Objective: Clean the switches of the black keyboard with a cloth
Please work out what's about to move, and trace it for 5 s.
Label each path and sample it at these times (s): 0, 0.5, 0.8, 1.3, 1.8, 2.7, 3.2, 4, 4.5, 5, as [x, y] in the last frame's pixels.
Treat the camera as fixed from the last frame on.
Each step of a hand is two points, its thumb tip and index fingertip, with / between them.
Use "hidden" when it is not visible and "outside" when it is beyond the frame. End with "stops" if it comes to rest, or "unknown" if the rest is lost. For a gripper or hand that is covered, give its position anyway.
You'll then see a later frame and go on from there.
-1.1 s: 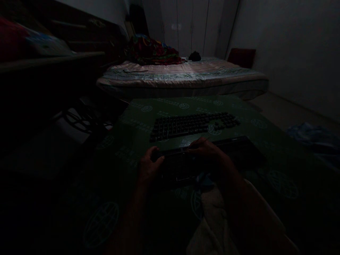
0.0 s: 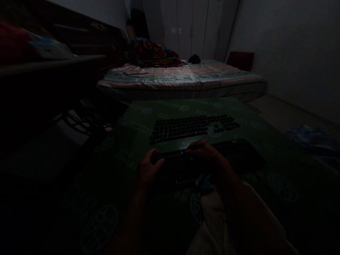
small metal tool: [183, 152] [184, 151] [183, 150] [169, 160] [188, 168] [194, 180] [197, 186] [196, 157] [184, 155] [184, 155]
dark blue cloth: [203, 182] [204, 181] [203, 182] [182, 176] [193, 183] [197, 206] [197, 201] [204, 186] [196, 187] [196, 187]
left hand: [163, 159]/[158, 150] [164, 159]/[158, 150] [164, 158]/[159, 150] [174, 162]/[173, 157] [186, 172]/[182, 167] [201, 192]/[206, 192] [198, 193]/[196, 185] [178, 162]/[177, 157] [165, 161]/[166, 155] [165, 161]/[166, 157]
right hand: [186, 153]/[187, 155] [186, 154]/[188, 157] [185, 152]/[185, 153] [174, 160]/[171, 159] [197, 169]/[188, 167] [199, 196]/[190, 182] [202, 201]/[194, 186] [199, 166]/[195, 166] [189, 158]/[186, 159] [189, 157]/[188, 159]

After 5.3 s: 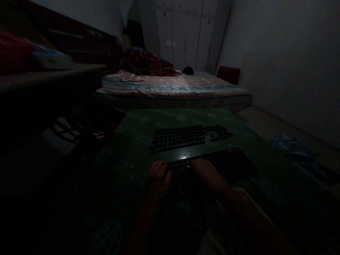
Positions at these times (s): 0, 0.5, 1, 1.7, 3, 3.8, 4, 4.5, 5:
small metal tool: [189, 166] [188, 164] [185, 163] [187, 165] [190, 161] [192, 162] [191, 162] [193, 164] [197, 164]
dark blue cloth: [200, 196] [200, 195] [197, 192] [198, 193] [202, 189] [204, 190] [203, 190] [205, 190] [208, 188]
right hand: [193, 168]/[189, 168] [193, 167]/[189, 167] [191, 164]/[188, 167] [193, 166]/[190, 168] [197, 164]/[194, 166] stops

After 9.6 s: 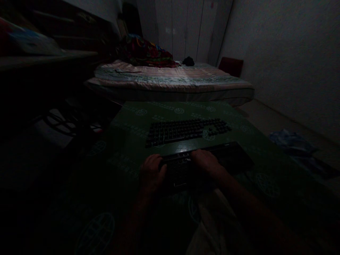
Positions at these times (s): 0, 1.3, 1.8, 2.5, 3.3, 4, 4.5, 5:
small metal tool: [189, 159] [192, 159] [191, 157] [190, 159] [194, 157] [195, 155] [195, 155] [197, 158]
dark blue cloth: [201, 183] [203, 182] [202, 182] [202, 183] [205, 182] stops
right hand: [194, 160]/[193, 161] [198, 160]/[196, 161] [198, 158]/[196, 160] [197, 162]/[196, 165] [198, 159]/[197, 160] [201, 156]/[199, 157] [201, 156]/[199, 158] [202, 159]/[200, 161]

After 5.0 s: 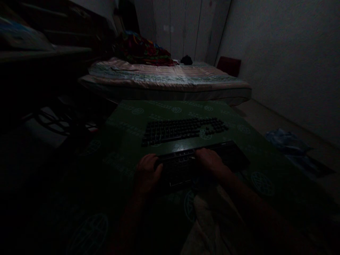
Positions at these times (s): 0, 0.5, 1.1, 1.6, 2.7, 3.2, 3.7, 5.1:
small metal tool: [193, 157] [189, 157] [194, 156] [193, 156] [193, 155] [191, 155] [192, 156] [210, 171]
dark blue cloth: [204, 181] [201, 182] [205, 180] [203, 181] [204, 180] [202, 181] [203, 181] [213, 190]
right hand: [198, 159]/[197, 160] [196, 158]/[195, 158] [198, 156]/[197, 157] [198, 157]/[196, 158] [198, 157]/[197, 158] [196, 155]/[195, 158] [197, 157]/[195, 160] [217, 176]/[214, 177]

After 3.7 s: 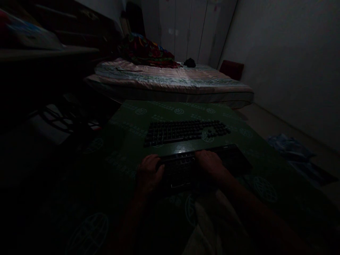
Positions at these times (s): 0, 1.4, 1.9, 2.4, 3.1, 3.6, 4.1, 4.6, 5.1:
small metal tool: [193, 158] [211, 174] [194, 160] [196, 166] [201, 165] [201, 163] [201, 163] [206, 162] [201, 161]
dark blue cloth: [204, 184] [215, 194] [207, 190] [211, 195] [217, 195] [223, 194] [222, 196] [227, 195] [224, 196]
left hand: [162, 165]/[162, 162] [162, 163]/[159, 161] [163, 160]/[160, 162] [176, 156]/[173, 158] [179, 158]/[175, 159] stops
right hand: [199, 159]/[197, 162] [218, 179]/[216, 181] [200, 164]/[197, 167] [203, 170]/[201, 172] [206, 169]/[204, 169] [207, 166]/[205, 166] [205, 166]/[204, 168] [210, 166]/[209, 166] [207, 165]/[207, 166]

